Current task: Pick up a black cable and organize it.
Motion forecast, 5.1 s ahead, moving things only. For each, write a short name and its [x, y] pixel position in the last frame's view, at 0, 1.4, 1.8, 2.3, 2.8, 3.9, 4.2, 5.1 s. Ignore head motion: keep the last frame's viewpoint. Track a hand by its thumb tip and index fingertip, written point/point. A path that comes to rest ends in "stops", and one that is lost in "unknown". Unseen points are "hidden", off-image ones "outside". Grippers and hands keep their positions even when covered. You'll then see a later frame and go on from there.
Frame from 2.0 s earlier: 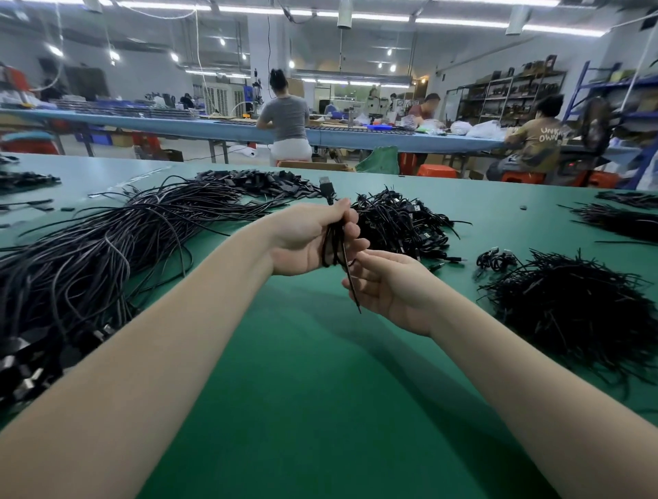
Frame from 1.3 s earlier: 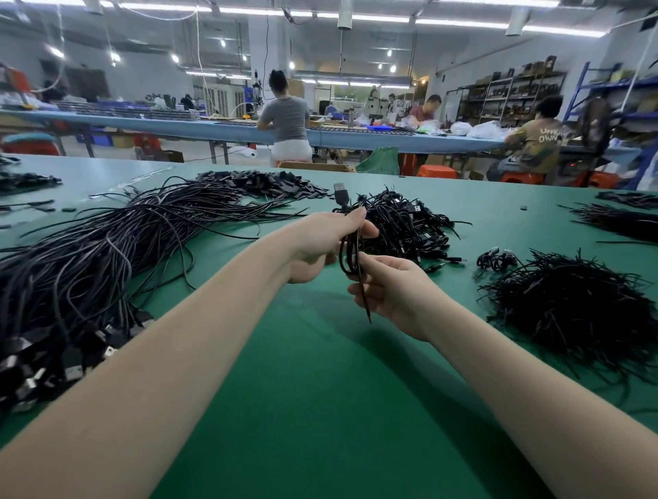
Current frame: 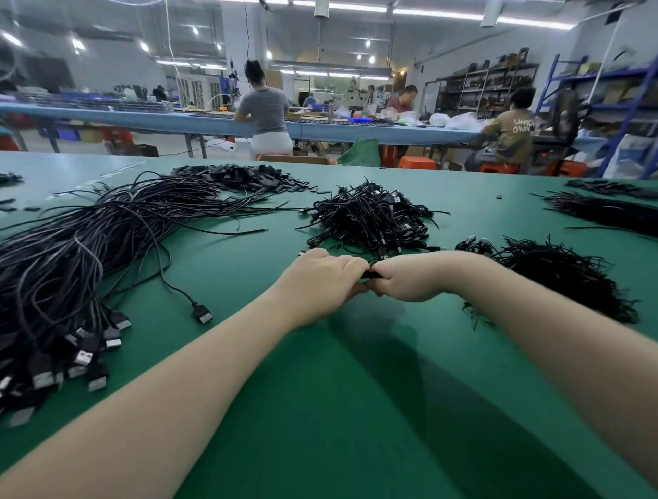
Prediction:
black USB cable: [368, 274] [316, 234] [327, 235] [329, 256] [376, 263] [347, 246] [335, 253] [338, 261]
black twist tie: hidden [445, 278] [350, 220] [330, 250] [372, 261] [349, 253] stops
left hand: [370, 280]/[364, 261] [318, 244]/[318, 263] [329, 247]/[328, 262] [331, 260]/[331, 254] [365, 263]/[352, 267] [345, 245]/[348, 249] [346, 241]/[346, 250] [347, 248]/[349, 243]
right hand: [367, 280]/[380, 294] [419, 259]/[426, 263] [349, 224]/[351, 224] [332, 246]/[330, 248] [375, 256]/[379, 254] [348, 256]/[347, 261] [354, 252]/[355, 260] [356, 253]/[352, 257]

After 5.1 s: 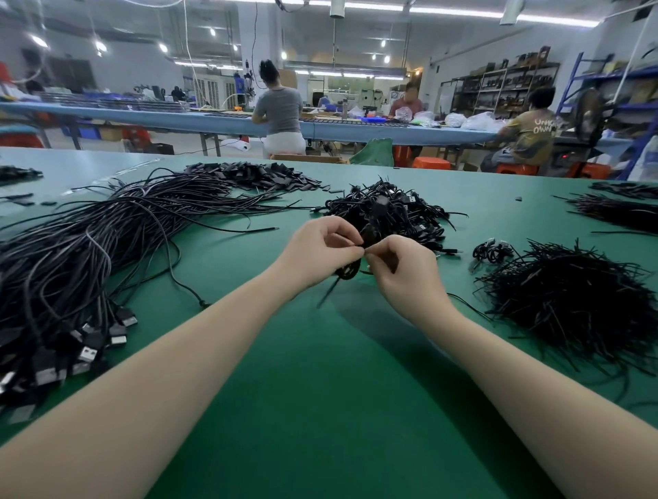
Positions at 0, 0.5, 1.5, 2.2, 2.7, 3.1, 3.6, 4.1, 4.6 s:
black USB cable: [350, 262] [362, 239] [364, 265] [356, 261] hidden hidden hidden hidden hidden
black USB cable: [171, 270] [171, 270] [171, 270] [171, 270] [171, 270] [196, 243] [421, 188] [328, 184] [316, 183]
left hand: [359, 249]/[362, 244] [367, 250]/[369, 246] [351, 255]/[373, 234] [340, 235]/[338, 231] [335, 270]/[345, 271] unknown
right hand: [369, 255]/[365, 258] [384, 242]/[382, 245] [374, 249]/[372, 249] [370, 253]/[369, 254] [341, 199]/[326, 180] [215, 265]/[219, 282] [464, 63]/[452, 83] [331, 172]/[330, 186] [329, 188]/[322, 205]

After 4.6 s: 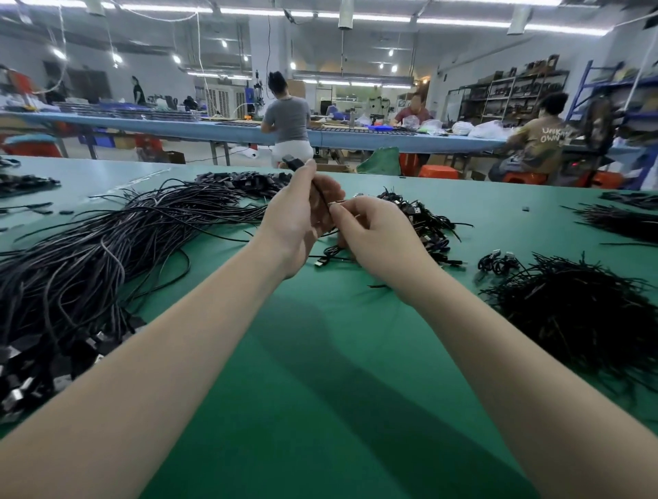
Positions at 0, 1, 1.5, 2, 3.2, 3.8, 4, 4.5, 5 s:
black USB cable: [322, 198] [286, 168] [296, 181] [317, 205] [331, 221] [334, 230] [339, 228] [342, 239] [349, 241]
left hand: [316, 164]/[337, 189] [289, 87]/[336, 110] [287, 122]/[334, 127] [317, 164]/[356, 189] [346, 175]/[352, 196] [342, 184]/[358, 212] [341, 188]/[358, 216] [347, 201]/[361, 231] [345, 214]/[370, 237]
right hand: [334, 204]/[327, 220] [315, 250]/[305, 279] [317, 242]/[311, 270] [324, 219]/[314, 241] [337, 226]/[333, 235] [324, 230]/[325, 250] [324, 235]/[335, 255] [323, 242]/[323, 251] [349, 248]/[360, 258]

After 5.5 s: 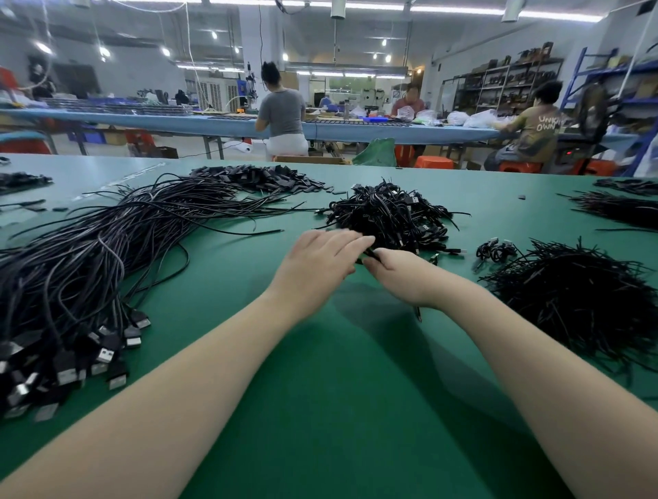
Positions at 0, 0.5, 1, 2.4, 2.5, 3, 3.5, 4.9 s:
black USB cable: [370, 254] [358, 252] [328, 227] [334, 248] [336, 250] [379, 240] [353, 233] [347, 233]
black twist tie: [464, 299] [464, 299] [446, 297] [336, 248] [340, 253] [376, 247] [355, 248] [357, 225]
left hand: [344, 269]/[361, 236] [341, 266]/[344, 265] [326, 241]/[331, 262] [337, 264]/[337, 258] [340, 265]/[337, 258] [372, 251]/[369, 252] [348, 243]/[349, 249] [359, 213]/[340, 213]
right hand: [361, 256]/[376, 275] [380, 257]/[400, 233] [442, 294]/[457, 297] [339, 248]/[339, 246] [342, 250]/[344, 251] [376, 247]/[382, 243] [355, 249]/[355, 250] [359, 228]/[361, 232]

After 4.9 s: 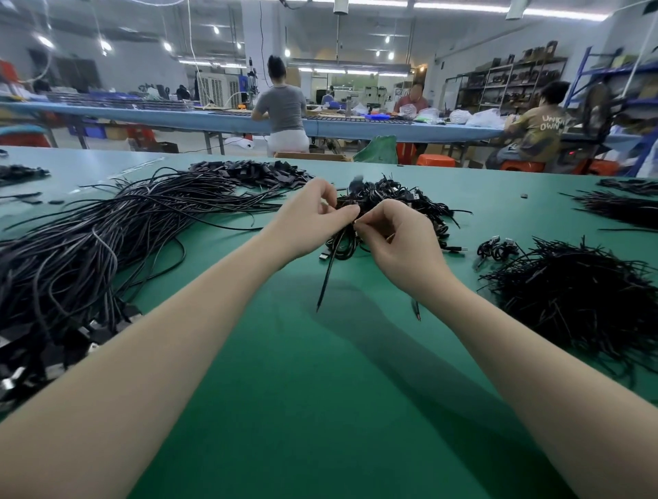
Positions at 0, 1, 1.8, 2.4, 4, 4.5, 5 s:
black USB cable: hidden hidden hidden hidden hidden [104, 247] [200, 266]
left hand: [358, 208]/[339, 207] [350, 210]/[346, 208] [361, 210]/[357, 224] [360, 211]/[357, 236] [89, 232]/[56, 261] [113, 220]/[102, 237] [282, 59]/[280, 95]
right hand: [358, 223]/[360, 228] [372, 214]/[367, 215] [370, 218]/[367, 220] [366, 230]/[362, 232] [353, 276]/[355, 267] [352, 276]/[353, 270] [348, 239]/[376, 198]

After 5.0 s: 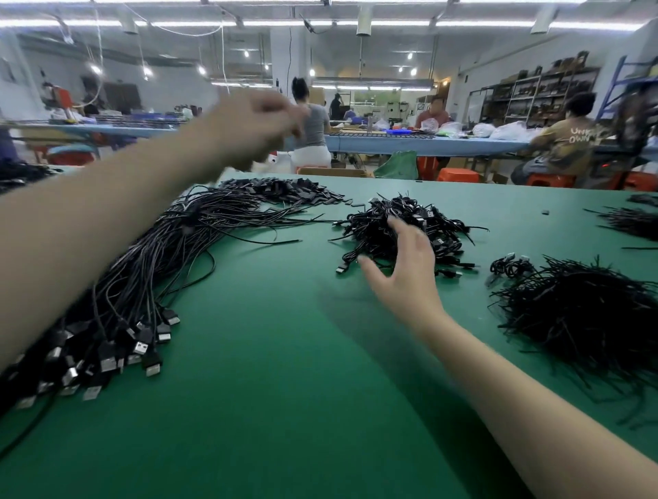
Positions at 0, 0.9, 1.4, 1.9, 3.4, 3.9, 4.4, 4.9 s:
black USB cable: [230, 277] [421, 322] [437, 329] [348, 238] [347, 215] [354, 238] [363, 245] [374, 242]
left hand: [305, 104]/[302, 132] [364, 230]/[360, 234] [383, 178]/[402, 203] [373, 235]/[368, 274] [354, 180]/[377, 203] [367, 189]/[369, 205] [366, 204]/[376, 221] [376, 219]/[384, 235]
right hand: [362, 255]/[389, 217] [404, 262]/[403, 242] [377, 204]/[369, 227] [375, 208]/[380, 237] [360, 213]/[347, 236] [369, 227]/[362, 238] [361, 230]/[351, 251] [358, 249]/[365, 258]

